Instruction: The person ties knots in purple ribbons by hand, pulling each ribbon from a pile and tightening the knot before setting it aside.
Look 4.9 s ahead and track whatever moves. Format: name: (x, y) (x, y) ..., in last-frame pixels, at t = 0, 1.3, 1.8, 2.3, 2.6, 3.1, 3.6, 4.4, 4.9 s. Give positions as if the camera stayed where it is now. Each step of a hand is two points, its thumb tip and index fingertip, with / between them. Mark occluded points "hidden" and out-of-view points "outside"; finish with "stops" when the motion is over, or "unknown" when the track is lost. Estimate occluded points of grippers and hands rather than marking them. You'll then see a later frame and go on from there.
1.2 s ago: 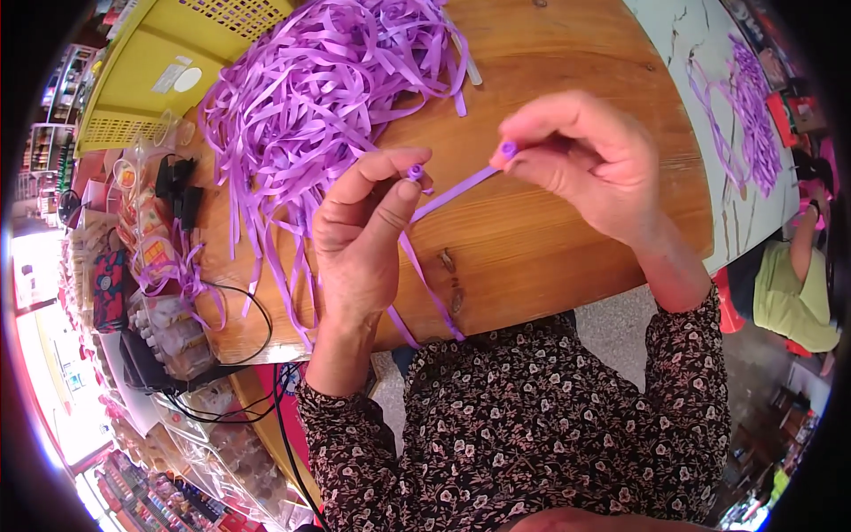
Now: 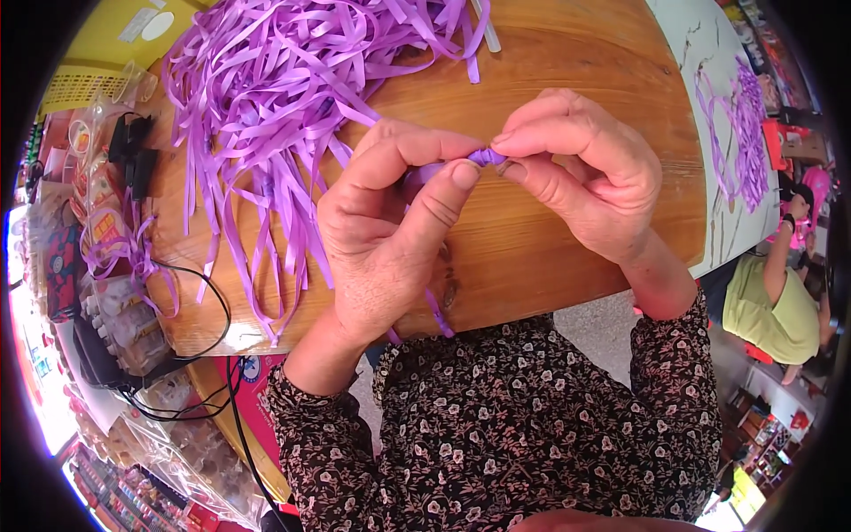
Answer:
purple ribbon: (484, 157) (501, 199) (498, 207) (498, 164) (500, 159) (512, 166) (564, 162) (746, 131) hidden
left hand: (470, 169)/(468, 149) (495, 209)/(488, 192) (497, 217)/(487, 200) (456, 173)/(481, 156) (466, 173)/(478, 150) (482, 172)/(496, 175) (479, 179)/(484, 178) (469, 172)/(456, 173) (465, 177)/(460, 178)
right hand: (511, 168)/(509, 149) (523, 210)/(524, 186) (513, 221)/(517, 199) (511, 184)/(502, 124) (517, 172)/(513, 140) (525, 175)/(521, 148) (579, 162)/(578, 150) (653, 57)/(654, 30) (461, 62)/(463, 51)

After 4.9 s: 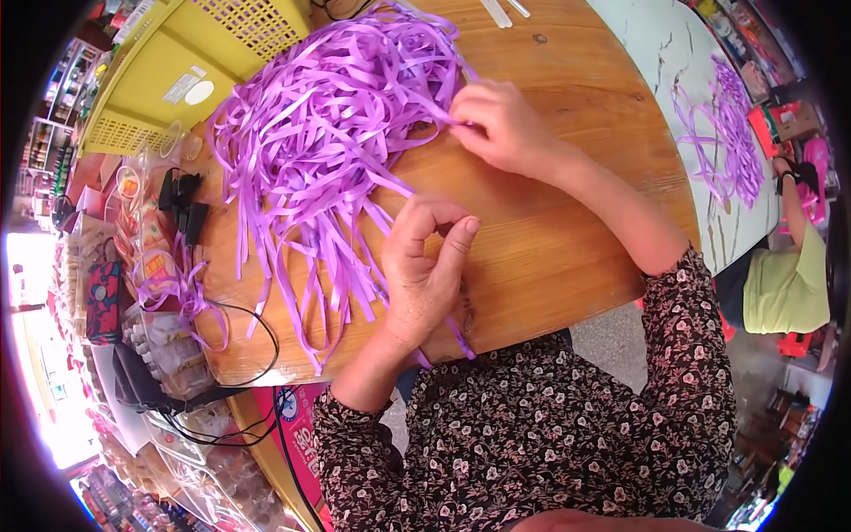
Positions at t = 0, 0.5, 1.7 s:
purple ribbon: (441, 116) (541, 267) (555, 183)
left hand: (468, 223)/(464, 224) (476, 187)/(508, 179) (562, 195)/(565, 169)
right hand: (458, 130)/(459, 121) (579, 286)/(570, 277) (585, 172)/(578, 170)

